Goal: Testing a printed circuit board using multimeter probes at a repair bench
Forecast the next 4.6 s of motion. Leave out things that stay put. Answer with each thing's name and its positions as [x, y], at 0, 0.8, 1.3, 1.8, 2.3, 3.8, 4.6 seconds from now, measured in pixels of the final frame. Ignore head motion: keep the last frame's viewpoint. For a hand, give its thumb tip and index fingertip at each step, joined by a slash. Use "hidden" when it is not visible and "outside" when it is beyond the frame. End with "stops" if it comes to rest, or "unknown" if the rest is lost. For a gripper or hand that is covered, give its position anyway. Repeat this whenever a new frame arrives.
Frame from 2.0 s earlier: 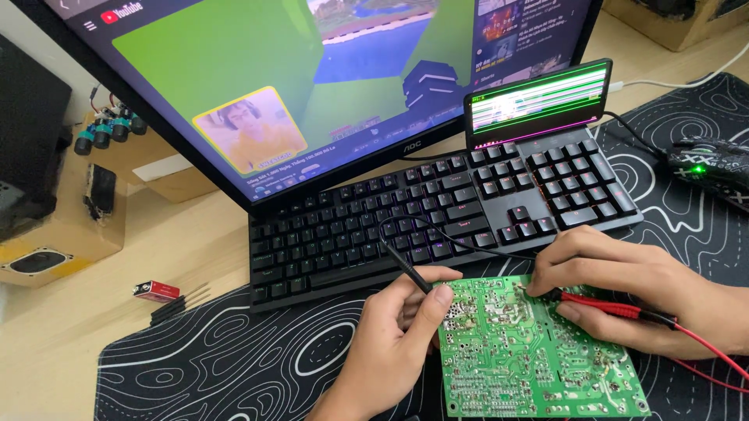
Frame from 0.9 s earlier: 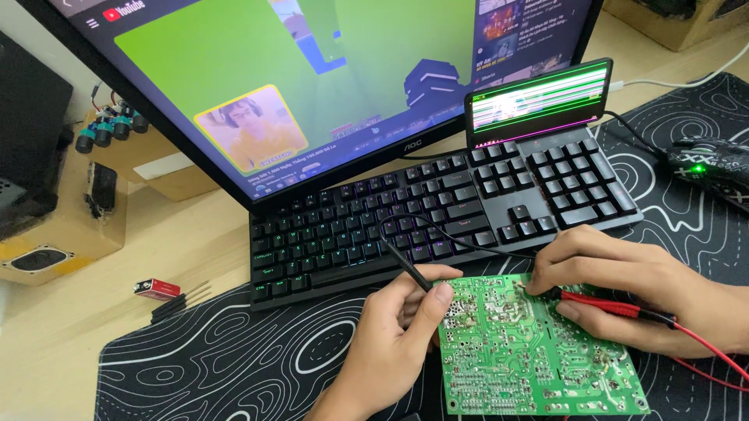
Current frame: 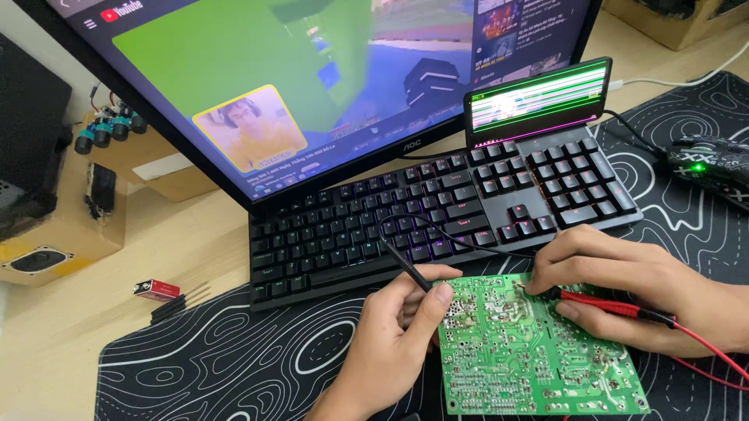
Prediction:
left hand: [447, 290]/[463, 280] [447, 290]/[463, 280] [447, 291]/[463, 281] [447, 291]/[463, 280] [443, 287]/[465, 278] [443, 284]/[441, 320] [441, 284]/[447, 316]

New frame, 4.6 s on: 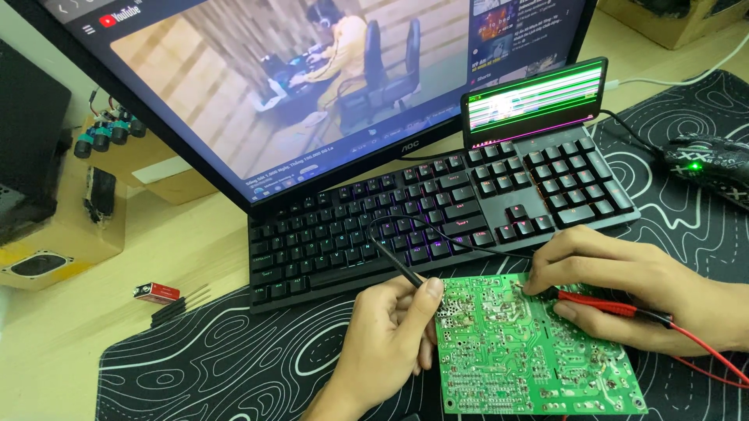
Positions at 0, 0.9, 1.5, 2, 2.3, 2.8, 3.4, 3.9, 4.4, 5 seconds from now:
left hand: [439, 284]/[446, 316] [448, 293]/[459, 272] [449, 294]/[454, 273] [442, 295]/[449, 280] stops

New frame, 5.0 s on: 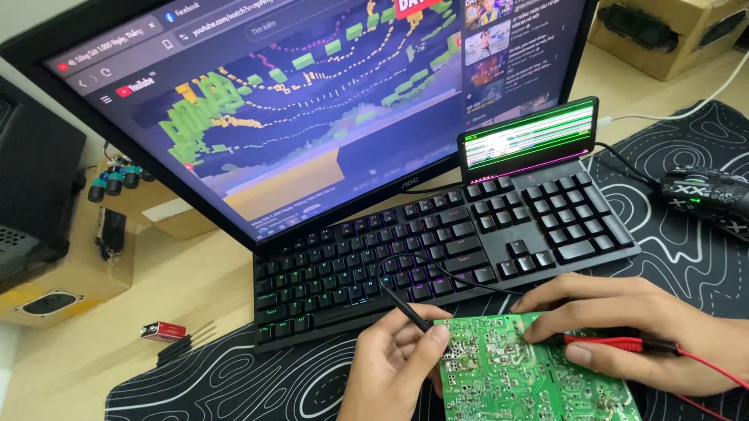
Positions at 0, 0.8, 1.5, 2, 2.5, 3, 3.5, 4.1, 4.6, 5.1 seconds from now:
right hand: [570, 348]/[523, 347] [568, 339]/[521, 326] [572, 348]/[524, 343] [567, 347]/[526, 332] stops

